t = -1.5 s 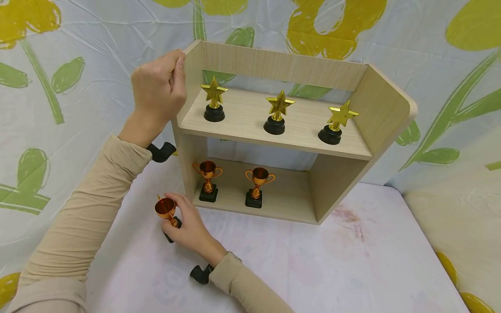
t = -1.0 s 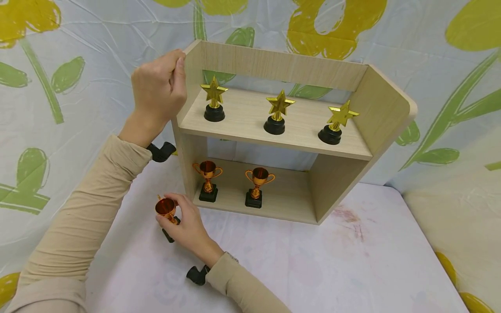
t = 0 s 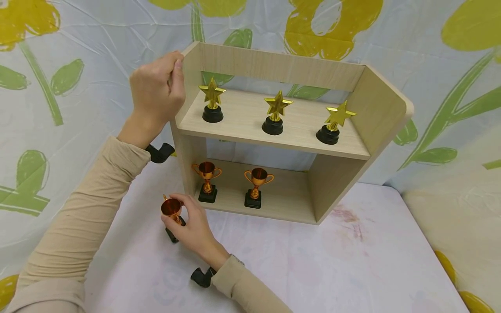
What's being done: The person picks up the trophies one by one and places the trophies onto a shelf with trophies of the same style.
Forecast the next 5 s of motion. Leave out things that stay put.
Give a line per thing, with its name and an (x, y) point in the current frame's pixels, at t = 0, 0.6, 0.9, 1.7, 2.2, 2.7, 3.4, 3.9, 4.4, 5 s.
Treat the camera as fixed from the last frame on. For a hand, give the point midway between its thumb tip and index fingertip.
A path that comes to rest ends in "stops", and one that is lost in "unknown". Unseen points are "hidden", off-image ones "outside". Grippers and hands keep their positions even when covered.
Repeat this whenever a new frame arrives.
bronze cup trophy with black base: (174, 217) (180, 217) (183, 216) (189, 218) (194, 219) (197, 222) (202, 223) (205, 225) (209, 227) (216, 229)
right hand: (173, 207) (180, 206) (182, 205) (191, 207) (195, 208) (198, 209) (204, 213) (207, 214) (213, 216) (219, 217)

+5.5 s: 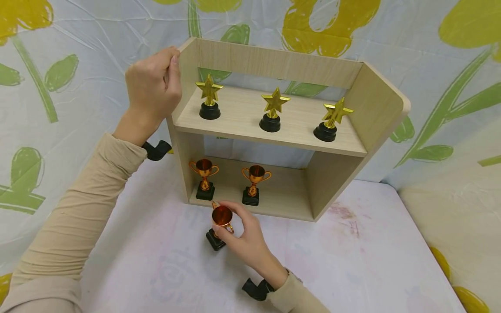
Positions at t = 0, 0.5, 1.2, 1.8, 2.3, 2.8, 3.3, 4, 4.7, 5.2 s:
bronze cup trophy with black base: (220, 226) (228, 225) (242, 224) (251, 221) (260, 216) (270, 210) (280, 205) (289, 201) (292, 199) (291, 197)
right hand: (224, 215) (233, 215) (247, 214) (257, 210) (267, 205) (279, 198) (290, 193) (300, 190) (303, 188) (301, 184)

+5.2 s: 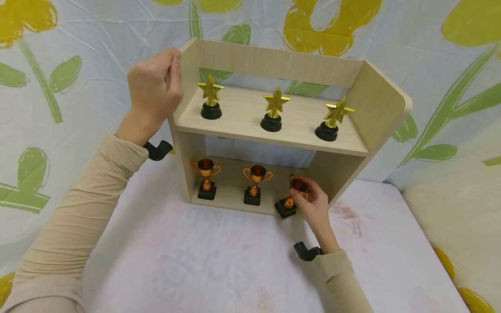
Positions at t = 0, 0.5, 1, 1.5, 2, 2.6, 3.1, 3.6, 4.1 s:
bronze cup trophy with black base: (293, 197) (293, 193) (293, 193) (292, 193) (294, 192) (300, 193) (302, 193) stops
right hand: (303, 184) (304, 180) (302, 179) (304, 178) (306, 178) (311, 179) (313, 179) stops

